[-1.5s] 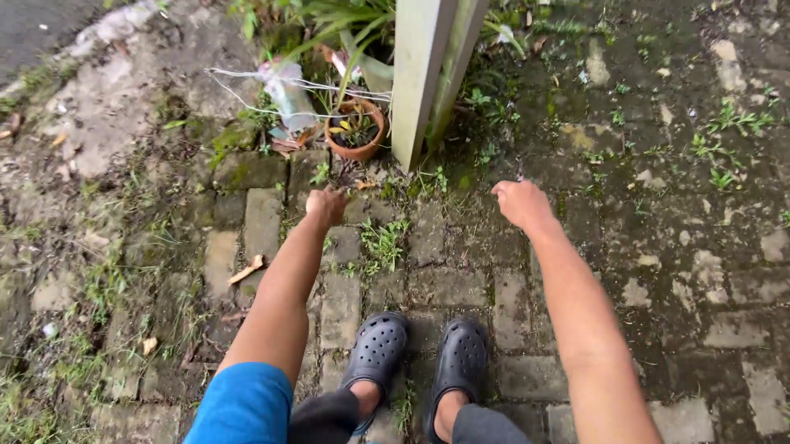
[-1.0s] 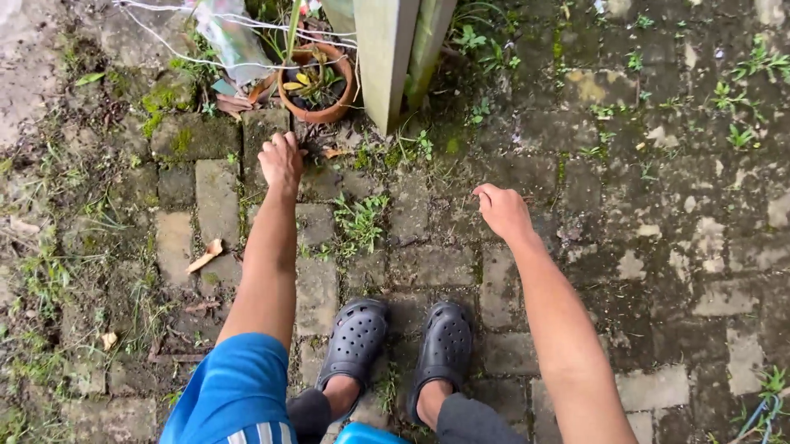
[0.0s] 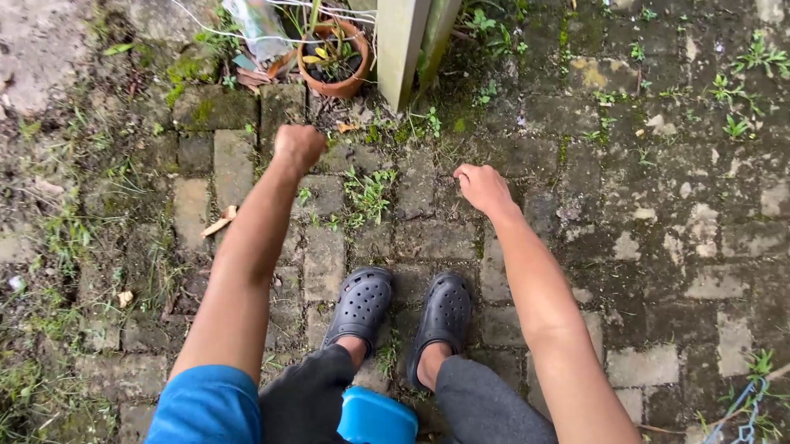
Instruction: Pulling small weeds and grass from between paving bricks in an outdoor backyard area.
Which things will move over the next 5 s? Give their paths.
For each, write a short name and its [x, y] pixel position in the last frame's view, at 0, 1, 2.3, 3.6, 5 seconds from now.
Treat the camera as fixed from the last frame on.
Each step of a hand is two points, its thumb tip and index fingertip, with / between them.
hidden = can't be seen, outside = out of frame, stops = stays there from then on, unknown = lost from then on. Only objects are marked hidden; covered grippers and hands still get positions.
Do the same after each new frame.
left hand: [305, 151]/[302, 156] [348, 140]/[347, 141] [383, 133]/[376, 126] [347, 175]/[343, 170] [313, 171]/[307, 176]
right hand: [462, 177]/[454, 178] [477, 193]/[470, 194] [483, 197]/[475, 198] [412, 144]/[398, 120] [425, 125]/[448, 111]

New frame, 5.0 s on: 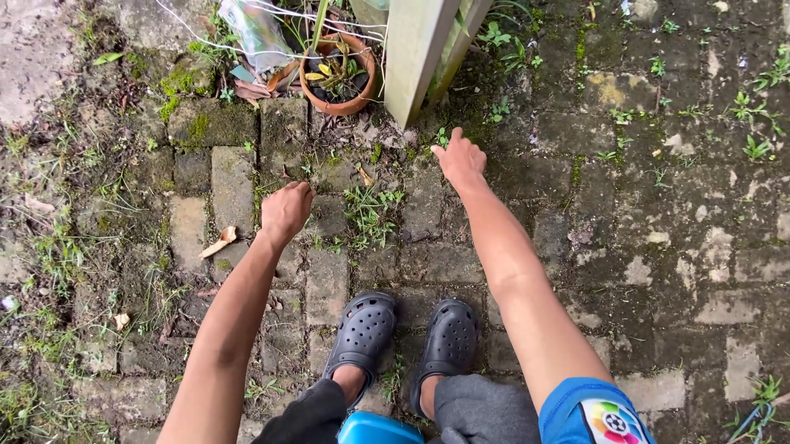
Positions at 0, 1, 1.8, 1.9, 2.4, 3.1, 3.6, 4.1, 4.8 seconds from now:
left hand: [314, 196]/[308, 199] [328, 195]/[325, 199] [324, 197]/[323, 196] [325, 194]/[325, 193] [327, 190]/[330, 190] [319, 199]/[324, 198] [327, 202]/[331, 202] [323, 206]/[327, 208] [340, 205]/[334, 209]
right hand: [432, 150]/[457, 135] [438, 147]/[453, 153] [410, 214]/[394, 190] [428, 194]/[422, 182] [483, 121]/[507, 101] [492, 140]/[490, 144] [423, 199]/[426, 192] [460, 183]/[460, 178] [430, 213]/[420, 216]

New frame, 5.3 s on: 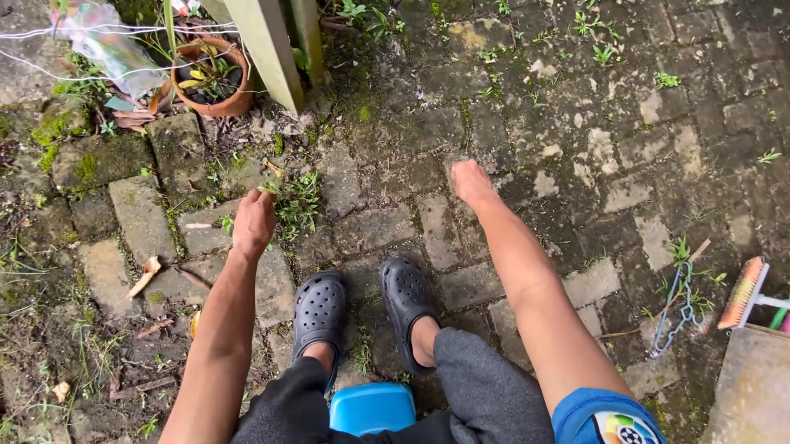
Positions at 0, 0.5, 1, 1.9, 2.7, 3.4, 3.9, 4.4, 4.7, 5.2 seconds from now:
left hand: [269, 207]/[273, 204] [222, 258]/[220, 254] [124, 401]/[125, 370] outside outside/[8, 407] [5, 404]/[20, 391] [38, 381]/[54, 371] [36, 406]/[52, 396] [33, 406]/[49, 396] [19, 384]/[32, 374]
right hand: [455, 190]/[456, 192] [392, 172]/[402, 181] [398, 92]/[438, 118] [206, 192]/[218, 191] [209, 213]/[214, 192] [219, 187]/[228, 179] [188, 178]/[191, 160] [162, 175]/[167, 167] [174, 174]/[185, 176] [210, 154]/[213, 150]

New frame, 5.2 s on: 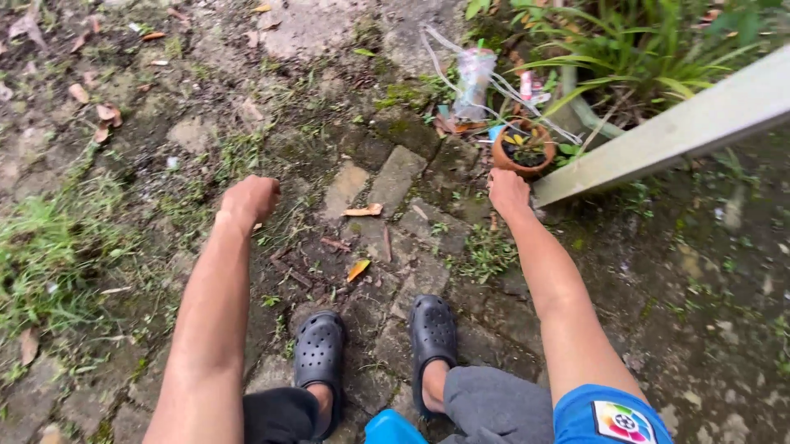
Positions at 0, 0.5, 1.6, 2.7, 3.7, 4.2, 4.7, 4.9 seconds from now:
left hand: [276, 201]/[280, 202] [296, 187]/[298, 186] [1, 367]/outside outside outside outside outside outside
right hand: [492, 180]/[492, 179] [521, 186]/[526, 200] [414, 156]/[411, 160] [249, 173]/[219, 178] [170, 177]/[167, 171] [104, 213]/[82, 172] [22, 208]/[42, 198] [28, 216]/[50, 204]

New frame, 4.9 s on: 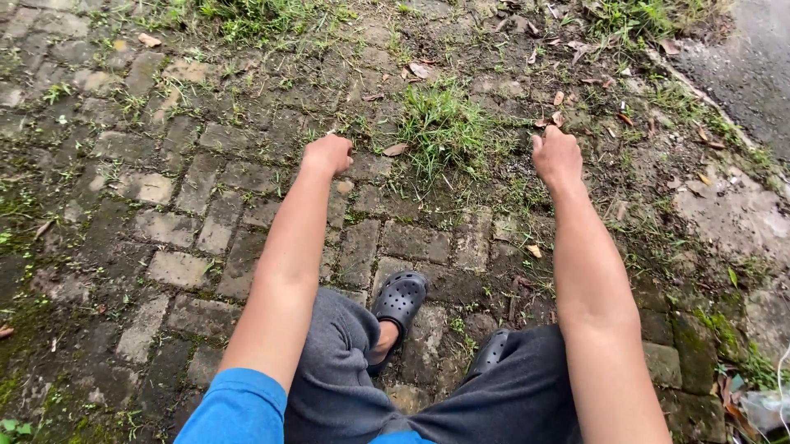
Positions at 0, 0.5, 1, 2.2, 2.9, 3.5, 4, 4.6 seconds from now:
left hand: [353, 161]/[349, 160] [381, 155]/[379, 154] [394, 154]/[383, 142] [380, 142]/[390, 111] [413, 147]/[425, 116] [503, 66]/[514, 58] [565, 70]/[571, 72] [517, 111]/[525, 117]
right hand: [534, 142]/[543, 147] [549, 150]/[547, 152] [572, 142]/[573, 159] [564, 144]/[566, 141] [617, 173]/[620, 177] [668, 173]/[663, 173] [642, 161]/[640, 165] [597, 185]/[592, 185]

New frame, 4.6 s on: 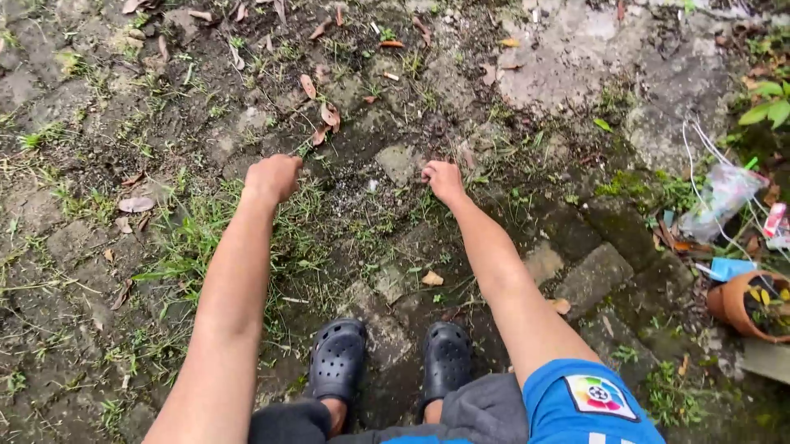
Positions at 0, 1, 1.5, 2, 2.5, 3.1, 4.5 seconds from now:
small thin grass tuft: [426, 207] [426, 207] [426, 207] [426, 207] [426, 207] [426, 207] [445, 194]
left hand: [289, 179]/[303, 170] [304, 199]/[318, 188] [298, 196]/[312, 183] [311, 198]/[325, 185] [307, 194]/[322, 180] [307, 193]/[322, 182] [434, 199]/[424, 185]
right hand: [435, 165]/[430, 169] [452, 191]/[458, 192] [483, 179]/[485, 181] [463, 194]/[470, 194] [465, 198]/[470, 200] [443, 184]/[443, 188] [526, 201]/[531, 206]

